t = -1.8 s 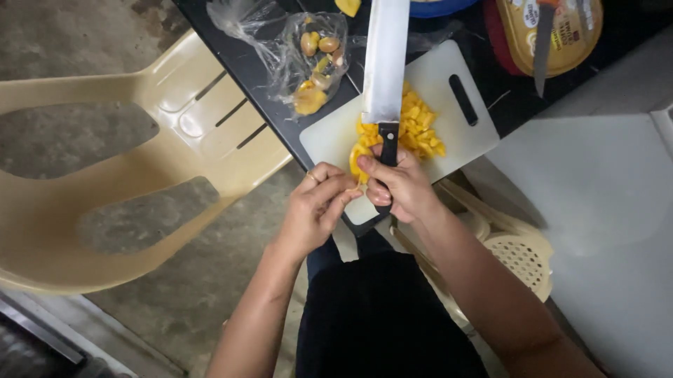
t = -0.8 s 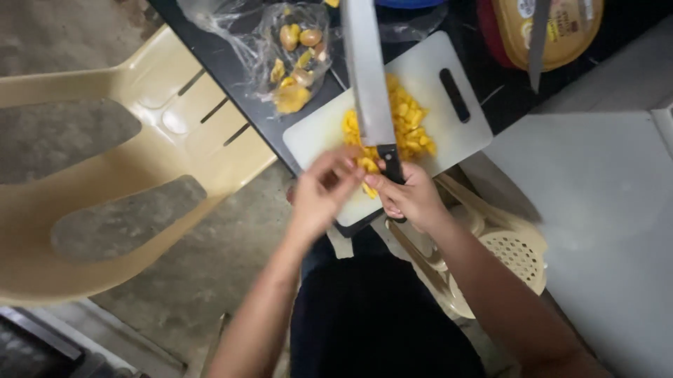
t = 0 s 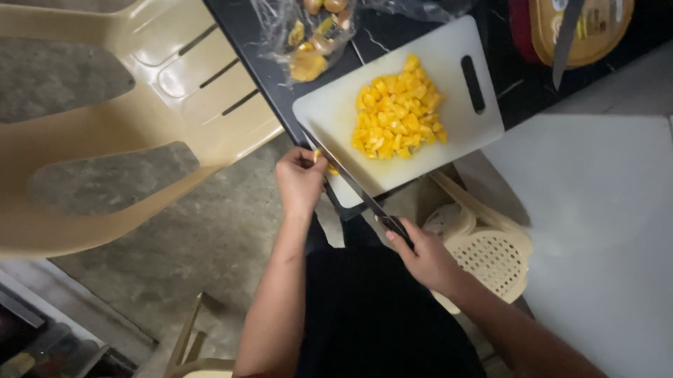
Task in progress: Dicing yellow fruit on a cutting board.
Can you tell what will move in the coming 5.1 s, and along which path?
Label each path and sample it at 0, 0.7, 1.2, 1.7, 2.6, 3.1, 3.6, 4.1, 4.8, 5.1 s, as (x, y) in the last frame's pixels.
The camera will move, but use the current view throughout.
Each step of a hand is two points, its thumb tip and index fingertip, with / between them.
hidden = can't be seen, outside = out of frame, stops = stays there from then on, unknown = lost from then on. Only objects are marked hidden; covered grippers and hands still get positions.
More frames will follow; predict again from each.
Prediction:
large black-handled kitchen knife: (355, 187) (357, 178) (356, 183) (366, 168) (391, 186) (379, 170) (392, 164) (379, 179) (391, 181) (390, 175)
yellow fruit piece: (326, 164) (330, 159) (330, 160) (333, 160) (345, 158) (343, 166) (361, 142) (344, 149) stops
left hand: (322, 156)/(320, 162) (322, 156)/(322, 160) (321, 156)/(319, 158) (325, 157)/(317, 157) (339, 164)/(336, 157) (337, 167)/(333, 160) (355, 135)/(354, 128) (334, 152)/(331, 134) (327, 141)/(313, 135) (328, 142)/(314, 136)
right hand: (391, 236)/(392, 226) (394, 228)/(399, 216) (395, 230)/(404, 224) (391, 222)/(394, 216) (441, 232)/(448, 219) (412, 210)/(420, 197) (416, 218)/(420, 213) (411, 233)/(420, 221) (431, 225)/(438, 214) (429, 220)/(440, 208)

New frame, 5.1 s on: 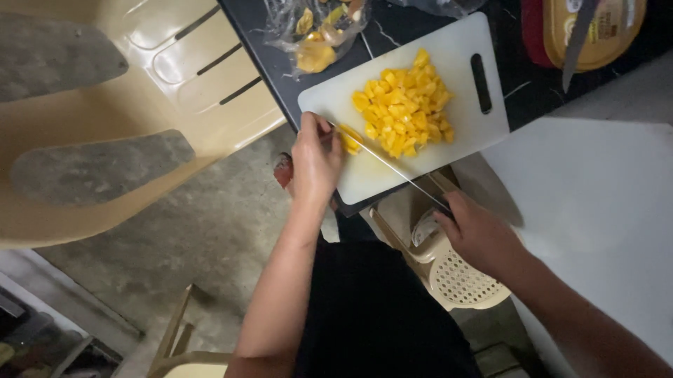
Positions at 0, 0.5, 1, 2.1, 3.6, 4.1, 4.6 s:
large black-handled kitchen knife: (397, 171) (372, 161) (399, 145) (382, 147) (390, 167) (386, 186) (376, 157)
yellow fruit piece: (350, 140) (349, 140) (357, 136) (354, 141) (349, 159) (353, 159) (348, 166)
left hand: (336, 135)/(323, 128) (334, 141)/(328, 138) (349, 151)/(341, 131) (346, 138)/(347, 129) (339, 161)/(339, 148) (347, 171)/(343, 165) (343, 174)/(342, 166)
right hand: (437, 217)/(447, 206) (405, 210)/(418, 205) (425, 209)/(429, 200) (415, 201)/(425, 192) (421, 224)/(430, 208) (431, 234)/(437, 221) (414, 210)/(423, 191)

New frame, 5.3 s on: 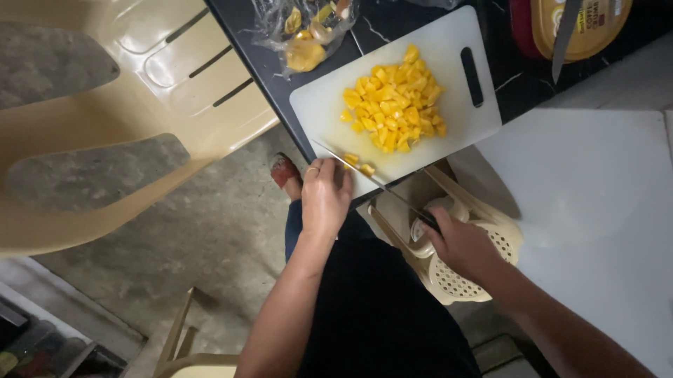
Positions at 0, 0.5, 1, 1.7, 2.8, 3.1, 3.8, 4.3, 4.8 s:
large black-handled kitchen knife: (379, 185) (372, 162) (383, 155) (388, 137) (355, 195) (374, 167) (320, 113) (325, 122) (357, 112)
yellow fruit piece: (352, 163) (351, 163) (359, 143) (367, 129) hidden hidden hidden hidden hidden
yellow fruit piece: (304, 55) (304, 55) (304, 55) (304, 55) (299, 56) (288, 20) (280, 44) (211, 45) (291, 113)
clear plastic bag with seeds and scraps: (306, 23) (306, 23) (306, 23) (306, 23) outside outside outside (268, 9) (268, 9)
left hand: (346, 173)/(339, 165) (349, 178)/(344, 167) (365, 149)/(357, 135) (361, 141)/(356, 138) (290, 50)/(288, 35) (272, 23)/(271, 12) (263, 47)/(262, 30) (192, 42)/(183, 28) (278, 115)/(272, 96)
right hand: (425, 230)/(435, 217) (406, 197)/(410, 174) (417, 200)/(429, 183) (414, 187)/(423, 168) (378, 246)/(383, 236) (389, 220)/(398, 212) (328, 183)/(337, 181) (331, 178)/(343, 178) (327, 172)/(333, 168)

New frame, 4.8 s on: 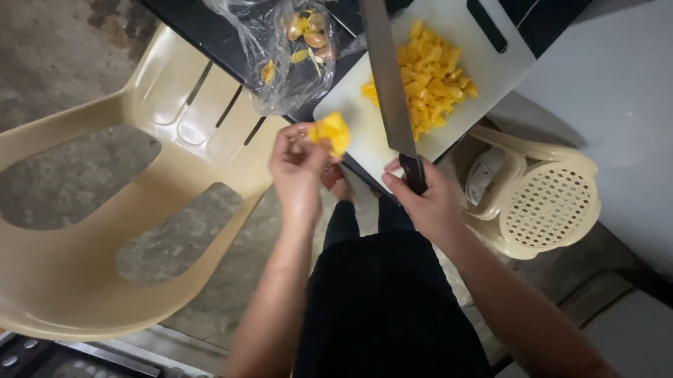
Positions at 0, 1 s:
yellow fruit piece: (330, 133) (366, 168)
left hand: (324, 144)/(313, 128) (357, 163)/(369, 160)
right hand: (386, 178)/(390, 172) (390, 162)/(389, 164)

